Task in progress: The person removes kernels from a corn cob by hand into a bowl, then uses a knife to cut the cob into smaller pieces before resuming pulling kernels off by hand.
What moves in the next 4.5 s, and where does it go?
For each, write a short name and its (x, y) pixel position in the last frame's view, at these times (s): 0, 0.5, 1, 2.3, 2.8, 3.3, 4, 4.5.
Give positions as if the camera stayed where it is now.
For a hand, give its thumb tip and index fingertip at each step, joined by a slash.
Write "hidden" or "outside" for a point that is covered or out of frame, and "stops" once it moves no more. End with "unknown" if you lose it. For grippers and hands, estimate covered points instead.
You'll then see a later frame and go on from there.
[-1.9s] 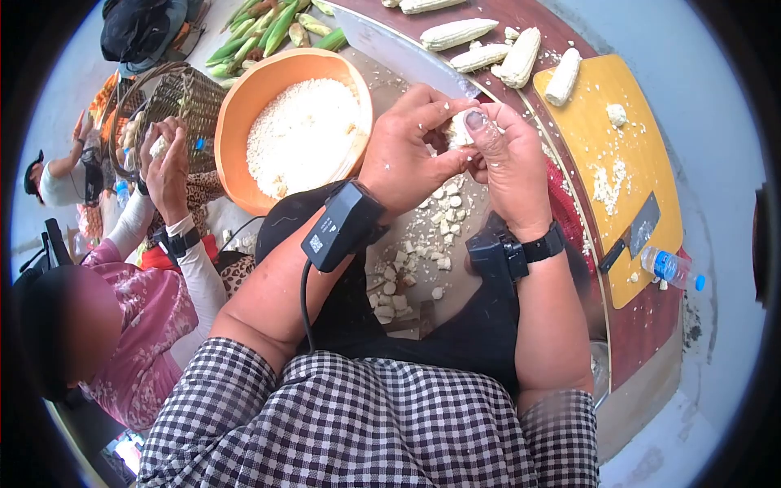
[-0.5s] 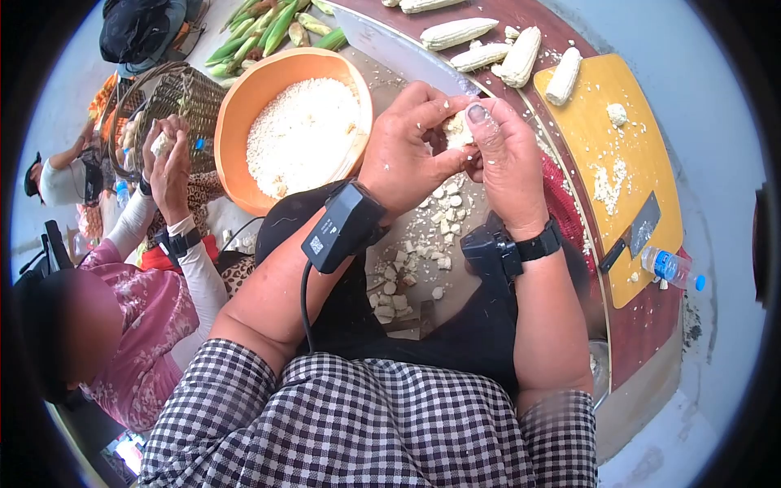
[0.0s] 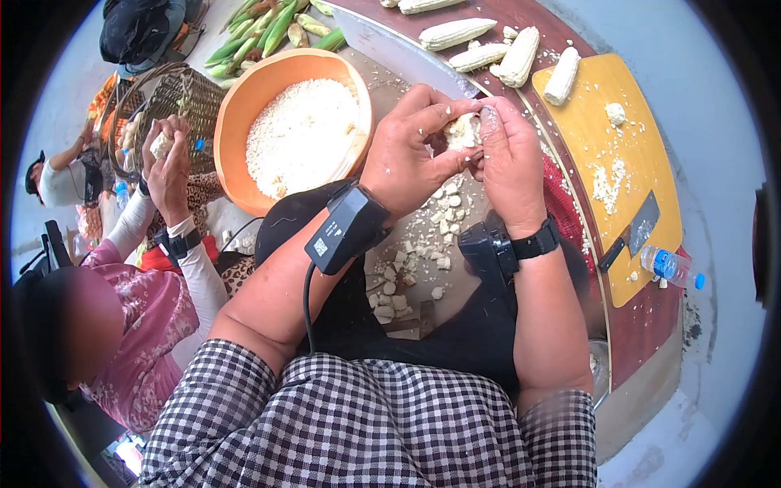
small white corn cob piece: (463, 132) (455, 127) (460, 130) (458, 135) (460, 132) (458, 136) (442, 139) (376, 156)
left hand: (475, 155)/(481, 103) (467, 144)/(472, 99) (472, 151)/(474, 103) (470, 155)/(476, 106) (469, 152)/(481, 104) (470, 156)/(478, 105) (456, 160)/(458, 109) (384, 171)/(394, 133)
right hand: (486, 110)/(468, 117) (465, 116)/(458, 114) (491, 104)/(470, 114) (473, 111)/(460, 113) (480, 112)/(462, 110) (478, 112)/(460, 112) (468, 116)/(453, 105) (446, 126)/(432, 133)

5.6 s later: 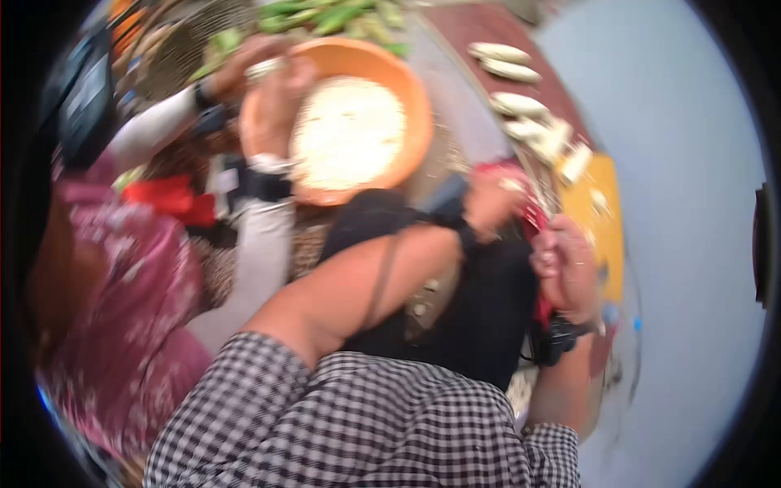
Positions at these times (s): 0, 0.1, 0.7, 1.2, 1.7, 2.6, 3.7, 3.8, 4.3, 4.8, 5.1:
small white corn cob piece: (512, 185) (519, 195) (580, 363) hidden hidden hidden hidden hidden hidden hidden hidden
white corn cob chunk: (598, 199) (598, 199) (598, 199) (598, 199) (598, 199) (596, 201) (601, 266) (600, 249) (579, 209) (574, 202) (572, 193)
left hand: (523, 194)/(524, 179) (522, 210)/(533, 190) (569, 375)/(595, 359) (579, 364)/(587, 360) (571, 247)/(564, 264) (569, 238)/(571, 238) (588, 285)/(613, 247) (594, 274)/(607, 231) (588, 211)/(583, 210) (581, 201)/(578, 200) (564, 182)/(571, 187)
right hand: (562, 233)/(556, 221) (559, 300)/(557, 292) (577, 367)/(580, 348) (535, 424)/(531, 419) (571, 361)/(569, 353) (590, 205)/(602, 195) (615, 279)/(613, 249) (615, 263)/(611, 232) (588, 224)/(589, 213) (601, 227)/(592, 231) (587, 240)/(579, 246)

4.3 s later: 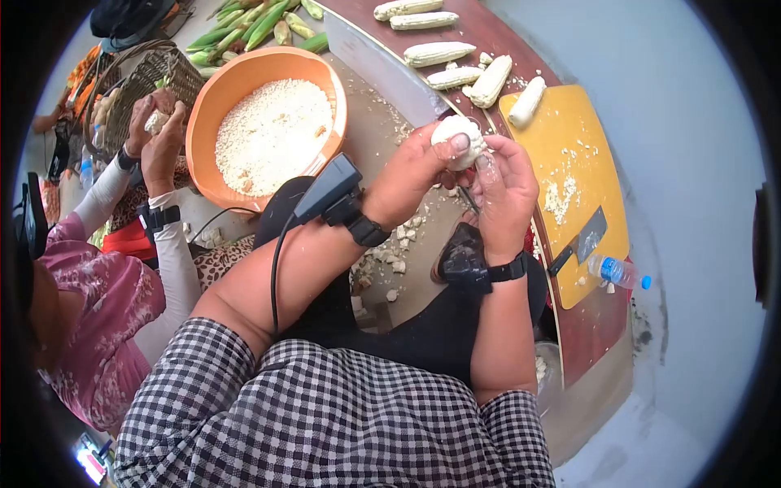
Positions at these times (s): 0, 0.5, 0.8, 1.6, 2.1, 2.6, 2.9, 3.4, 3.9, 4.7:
white corn cob chunk: (458, 140) (451, 134) (452, 122) (468, 144) (465, 139) (453, 131) (464, 140) (457, 134) (465, 151) (488, 160)
left hand: (462, 138)/(475, 140) (455, 128)/(467, 130) (429, 112)/(457, 116) (450, 133)/(465, 142) (450, 130)/(459, 128) (438, 123)/(449, 119) (447, 130)/(463, 130) (438, 125)/(453, 128) (465, 152)/(467, 130) (487, 186)/(485, 135)
right hand: (484, 157)/(487, 141) (514, 157)/(501, 166) (484, 181)/(479, 192) (471, 165)/(474, 162) (488, 181)/(481, 201) (453, 199)/(458, 188) (471, 172)/(478, 157) (466, 211)/(464, 226) (490, 169)/(489, 149) (504, 169)/(501, 147)

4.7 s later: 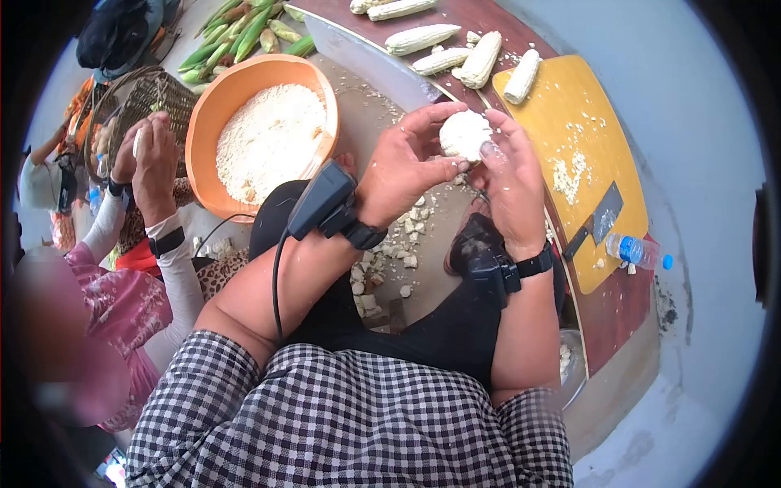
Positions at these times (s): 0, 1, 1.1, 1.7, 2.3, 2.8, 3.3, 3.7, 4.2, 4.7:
white corn cob chunk: (465, 135) (546, 155) (557, 146) (552, 155) (551, 152) (554, 144) (554, 151) (549, 143) (552, 151) (553, 156)
cleaver with black handle: (603, 217) (612, 217) (615, 216) (644, 210) (583, 150) (584, 155) (583, 157) (576, 163) (595, 166) (578, 154)
left hand: (466, 165)/(460, 108) (552, 168)/(547, 142) (562, 165)/(556, 137) (547, 164)/(557, 142) (545, 164)/(552, 140) (547, 153)/(556, 143) (554, 161)/(561, 146) (542, 151)/(551, 134) (549, 162)/(556, 137) (550, 165)/(551, 146)
right hand: (485, 144)/(481, 120) (573, 244)/(598, 231) (574, 242)/(598, 228) (605, 253)/(623, 245) (570, 197)/(579, 181) (568, 199)/(578, 183) (569, 200)/(577, 186) (562, 202)/(570, 189) (583, 196)/(589, 187) (566, 197)/(573, 183)

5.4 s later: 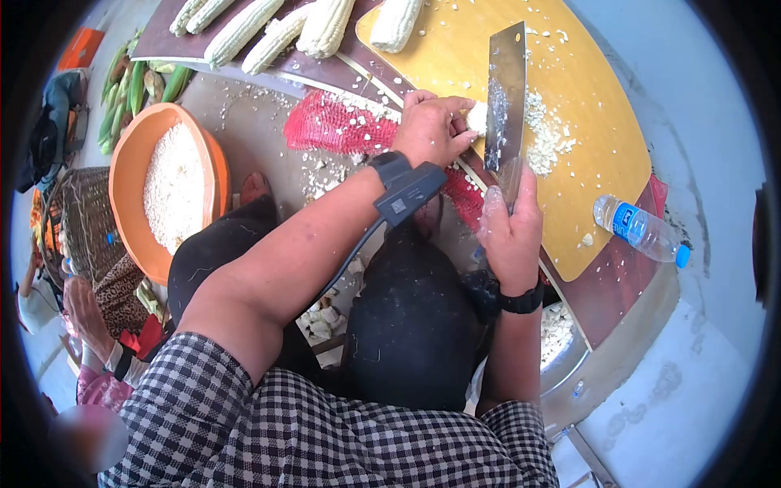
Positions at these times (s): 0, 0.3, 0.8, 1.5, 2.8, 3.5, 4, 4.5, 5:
cleaver with black handle: (505, 115) (504, 114) (497, 105) (500, 106) (494, 94) (495, 88) (510, 95) (589, 137) (582, 138)
left hand: (470, 135)/(473, 109) (469, 135)/(474, 107) (470, 136)/(474, 108) (466, 134)/(471, 104) (441, 144)/(448, 116) (403, 293)/(426, 269) (388, 291)/(409, 270) (390, 295)/(408, 276) (395, 302)/(413, 283)
right hand: (497, 196)/(513, 160) (492, 196)/(512, 158) (490, 185)/(506, 148) (486, 185)/(500, 155) (488, 168)/(500, 141) (486, 160)/(496, 141) (498, 157)/(503, 140) (571, 184)/(589, 166) (491, 129)/(474, 92)

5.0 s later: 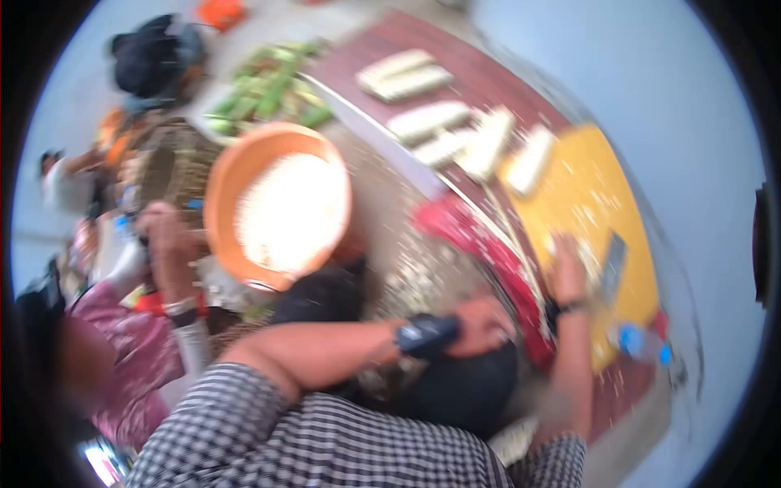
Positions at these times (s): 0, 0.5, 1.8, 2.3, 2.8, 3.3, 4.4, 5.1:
white corn cob chunk: (558, 244) (547, 254) (311, 291) (375, 275) (394, 268) (390, 256) (399, 277) (403, 267)
left hand: (499, 338)/(509, 331) (470, 317)/(480, 303) (319, 299)/(342, 245) (381, 291)/(392, 242) (402, 291)/(417, 237) (398, 273)/(414, 227) (412, 293)/(420, 251) (406, 285)/(415, 241)
right hand: (558, 259)/(556, 234) (547, 264)/(552, 236) (336, 306)/(346, 269) (404, 273)/(401, 260) (433, 264)/(423, 250) (428, 260)/(420, 255) (433, 252)/(421, 256) (437, 246)/(430, 245)

